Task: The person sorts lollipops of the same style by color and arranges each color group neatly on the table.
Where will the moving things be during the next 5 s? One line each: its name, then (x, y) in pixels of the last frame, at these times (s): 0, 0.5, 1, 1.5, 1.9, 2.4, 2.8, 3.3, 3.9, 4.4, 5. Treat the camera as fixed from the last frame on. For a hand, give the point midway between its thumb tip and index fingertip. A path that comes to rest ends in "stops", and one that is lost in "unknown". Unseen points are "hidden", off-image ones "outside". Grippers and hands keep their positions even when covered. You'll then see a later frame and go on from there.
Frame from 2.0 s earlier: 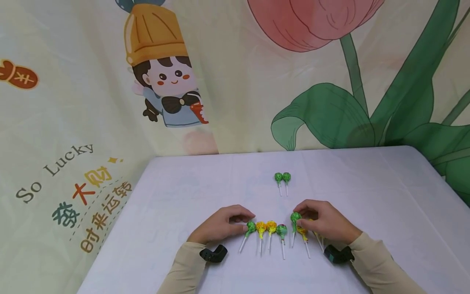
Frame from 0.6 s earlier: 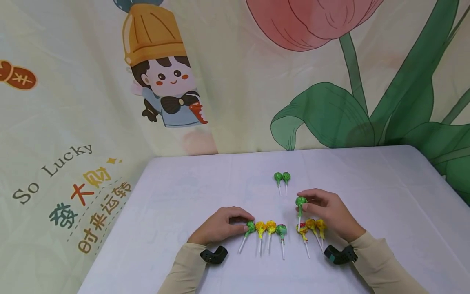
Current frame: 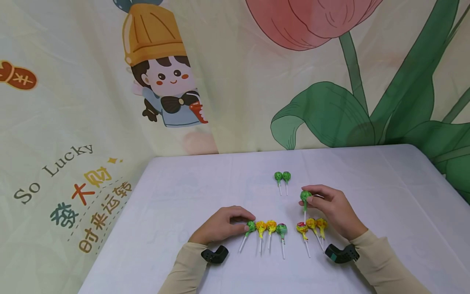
green lollipop: (305, 200) (307, 200) (310, 198) (310, 197) (308, 195) (307, 189) (308, 184) (309, 181) (303, 174) (300, 173) (298, 174)
right hand: (291, 192) (293, 191) (296, 189) (296, 189) (294, 188) (293, 182) (292, 177) (294, 175) (289, 169) stops

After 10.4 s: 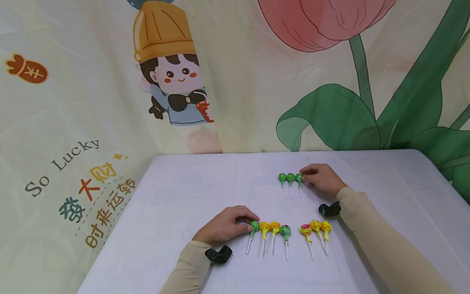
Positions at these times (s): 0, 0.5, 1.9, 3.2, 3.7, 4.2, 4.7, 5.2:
green lollipop: (253, 229) (254, 229) (251, 221) (258, 193) (258, 186) (262, 183) (265, 182) (266, 178)
left hand: (243, 221) (243, 221) (240, 214) (246, 187) (246, 179) (250, 177) (253, 175) (254, 172)
right hand: (287, 175) (289, 174) (298, 187) (292, 187) (292, 189) (289, 191) stops

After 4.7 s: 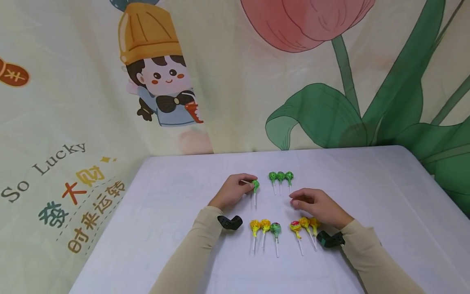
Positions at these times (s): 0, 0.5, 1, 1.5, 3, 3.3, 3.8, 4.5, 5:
green lollipop: (256, 188) (256, 183) (260, 182) (261, 181) (265, 179) stops
left hand: (243, 181) (244, 178) (248, 176) stops
right hand: (277, 200) (276, 200) (272, 205) (268, 210) (264, 221) (263, 222) (263, 223) stops

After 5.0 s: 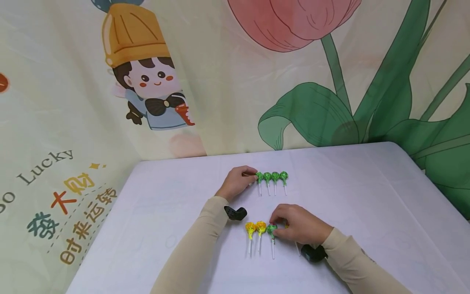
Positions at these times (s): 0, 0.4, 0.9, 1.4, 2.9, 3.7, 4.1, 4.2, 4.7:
green lollipop with a dark pink label: (272, 234) (273, 233) (274, 233) (274, 229) (277, 213) (280, 207) (282, 205) (282, 204) (286, 204)
left hand: (245, 175) (241, 177) (235, 185) (235, 194) (237, 217) (237, 220) (238, 222) (238, 222) (238, 227)
right hand: (258, 228) (260, 227) (260, 227) (261, 223) (265, 208) (267, 202) (268, 200) (268, 200) (272, 198)

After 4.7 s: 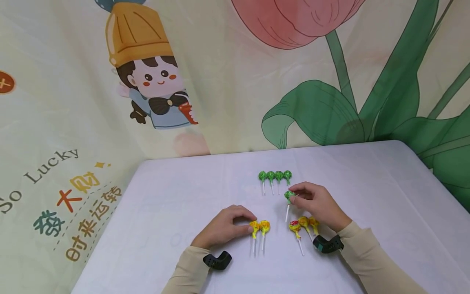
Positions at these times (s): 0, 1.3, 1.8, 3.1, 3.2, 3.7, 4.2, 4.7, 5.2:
green lollipop with a dark pink label: (289, 199) (294, 193) (295, 190) (298, 172) (298, 171) (300, 170) (299, 170) (299, 172) (296, 174)
right hand: (275, 194) (280, 186) (283, 184) (285, 166) (285, 165) (288, 164) (287, 165) (285, 165) (283, 168)

